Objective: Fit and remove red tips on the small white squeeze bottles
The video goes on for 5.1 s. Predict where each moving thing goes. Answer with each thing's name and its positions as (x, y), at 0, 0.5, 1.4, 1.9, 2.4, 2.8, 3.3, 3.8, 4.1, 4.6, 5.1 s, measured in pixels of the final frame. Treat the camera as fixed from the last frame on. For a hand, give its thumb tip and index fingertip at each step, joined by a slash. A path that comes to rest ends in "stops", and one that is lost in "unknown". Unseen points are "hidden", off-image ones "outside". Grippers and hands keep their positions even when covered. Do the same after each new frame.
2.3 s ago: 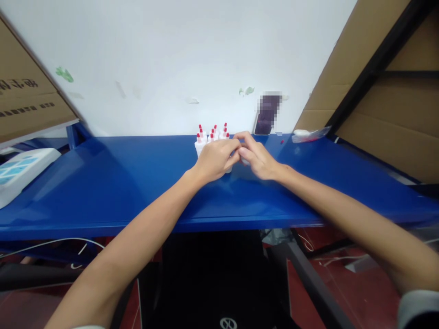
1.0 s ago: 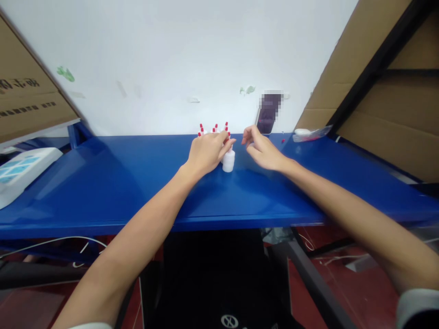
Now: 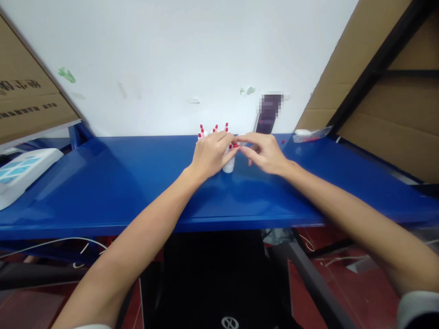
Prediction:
white nozzle cap: (239, 144) (237, 141) (233, 135) (234, 146) (232, 150) (228, 153) stops
small red tip: (235, 145) (231, 141) (223, 131) (230, 139) (230, 142) stops
left hand: (239, 146)/(232, 146) (236, 150)/(235, 149) (231, 128)/(226, 135) (236, 140)/(230, 141) (233, 138)/(230, 140) (227, 130)/(224, 139) (229, 131)/(221, 147) (218, 143)/(206, 157) (222, 147)/(211, 161) (221, 148)/(219, 158) (227, 150)/(228, 147)
right hand: (239, 149)/(231, 144) (236, 150)/(233, 149) (240, 141)/(237, 136) (234, 151)/(243, 161) (232, 161)/(237, 165) (232, 161)/(235, 163) (235, 156)/(229, 149) (237, 150)/(231, 148) (237, 148)/(228, 145) (236, 145)/(233, 145) (232, 142)/(242, 157)

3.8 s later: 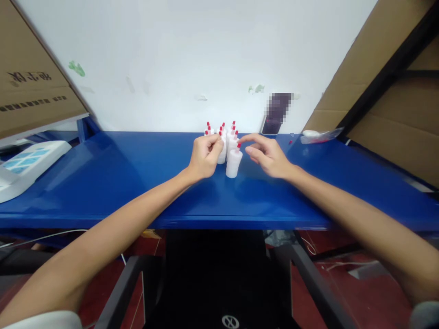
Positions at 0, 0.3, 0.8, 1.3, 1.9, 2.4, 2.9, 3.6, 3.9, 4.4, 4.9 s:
small red tip: (239, 145) (239, 145) (239, 145) (239, 143) (242, 149) (239, 151) (241, 150) (245, 161) (246, 165) stops
left hand: (224, 140)/(212, 154) (229, 145)/(216, 158) (228, 146)/(225, 156) (233, 147)/(234, 145) (248, 160)/(246, 158) (245, 163)/(241, 161) (242, 163)/(244, 155) (236, 161)/(239, 152) (237, 166)/(239, 158) (237, 166)/(237, 157) (240, 165)/(240, 147)
right hand: (244, 148)/(237, 146) (244, 146)/(235, 143) (243, 143)/(240, 143) (239, 140)/(248, 156) (240, 148)/(251, 159) (240, 149)/(248, 159) (241, 147)/(248, 159) (246, 168)/(250, 168) (245, 168)/(247, 169) (247, 154)/(251, 152) (243, 154)/(245, 157)

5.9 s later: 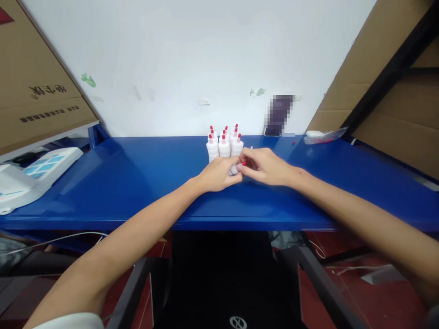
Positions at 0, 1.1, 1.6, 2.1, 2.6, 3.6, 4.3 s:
white nozzle cap: hidden (251, 151) (251, 151) (248, 153) (248, 154) (260, 147) (261, 146)
white nozzle cap: (234, 169) (235, 169) (236, 171) (236, 169) (242, 154) (259, 151) hidden
small red tip: (244, 162) hidden (251, 167) (252, 168) (252, 168) (252, 168) hidden
left hand: (240, 174)/(241, 171) (241, 171)/(241, 172) (242, 174)/(238, 175) (247, 174)/(242, 169) (247, 168)/(245, 142) (232, 165)/(235, 169) (237, 160)/(233, 170)
right hand: (239, 169)/(245, 168) (247, 154)/(261, 164) (253, 170)/(258, 170) (249, 161)/(254, 163) (253, 149)/(255, 153) (263, 141)/(264, 144) (239, 163)/(244, 170)

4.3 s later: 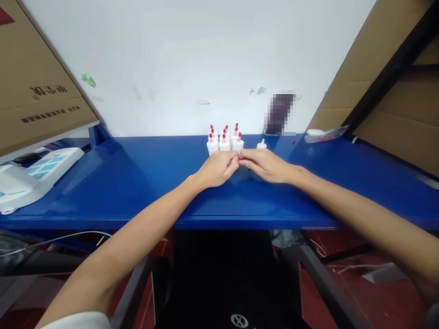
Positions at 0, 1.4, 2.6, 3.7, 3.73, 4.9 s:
white nozzle cap: hidden (236, 168) (236, 168) (238, 159) (238, 159) (263, 138)
small red tip: (241, 158) (252, 166) (252, 167) hidden hidden (252, 168)
left hand: (238, 159)/(233, 169) (237, 168)/(234, 175) (238, 168)/(235, 176) (241, 158)/(245, 148) (242, 158)/(245, 147) (238, 156)/(233, 169)
right hand: (239, 162)/(245, 169) (255, 167)/(256, 168) (253, 167)/(251, 170) (240, 163)/(249, 168) (240, 162)/(249, 168) (270, 137)/(271, 141)

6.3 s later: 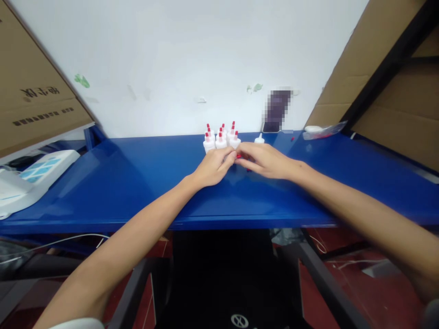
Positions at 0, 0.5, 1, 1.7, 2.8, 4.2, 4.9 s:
white nozzle cap: hidden (237, 161) (237, 161) (236, 164) (263, 133) (259, 137) (259, 137)
small red tip: (239, 156) (246, 161) (251, 165) (251, 166) (252, 167) hidden hidden
small red tip: hidden hidden hidden hidden (234, 162) (236, 157) (246, 162)
left hand: (237, 153)/(232, 165) (235, 159)/(231, 169) (234, 161)/(234, 168) (236, 163)/(236, 169) (231, 163)/(227, 171) (238, 162)/(239, 168) (240, 163)/(230, 177)
right hand: (236, 163)/(241, 162) (239, 155)/(251, 162) (254, 165)/(258, 165) (257, 165)/(256, 167) (271, 132)/(272, 137) (233, 158)/(246, 165) (255, 160)/(261, 162)

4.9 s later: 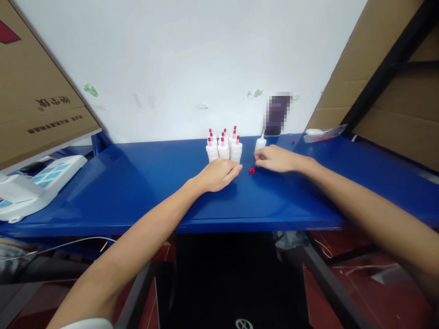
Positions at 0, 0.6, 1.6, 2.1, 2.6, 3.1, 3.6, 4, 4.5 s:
white squeeze bottle with red tip: (236, 151) (236, 151) (236, 151) (236, 151) (236, 151) (236, 151) (236, 153) (237, 153) (240, 162)
white nozzle cap: hidden hidden (234, 165) (233, 163) (266, 129) (260, 138) stops
left hand: (242, 167)/(232, 181) (242, 168)/(231, 181) (242, 169)/(244, 155) (241, 168)/(241, 143) (238, 168)/(237, 143) (237, 166)/(237, 144) (238, 162)/(236, 146) (239, 162)/(236, 145) (239, 163)/(239, 152)
right hand: (257, 164)/(263, 166) (258, 171)/(260, 172) (246, 161)/(247, 162) (248, 165)/(230, 160) (274, 135)/(265, 125) (267, 141)/(259, 133) (264, 144)/(254, 136) (249, 153)/(239, 143) (244, 153)/(240, 152)

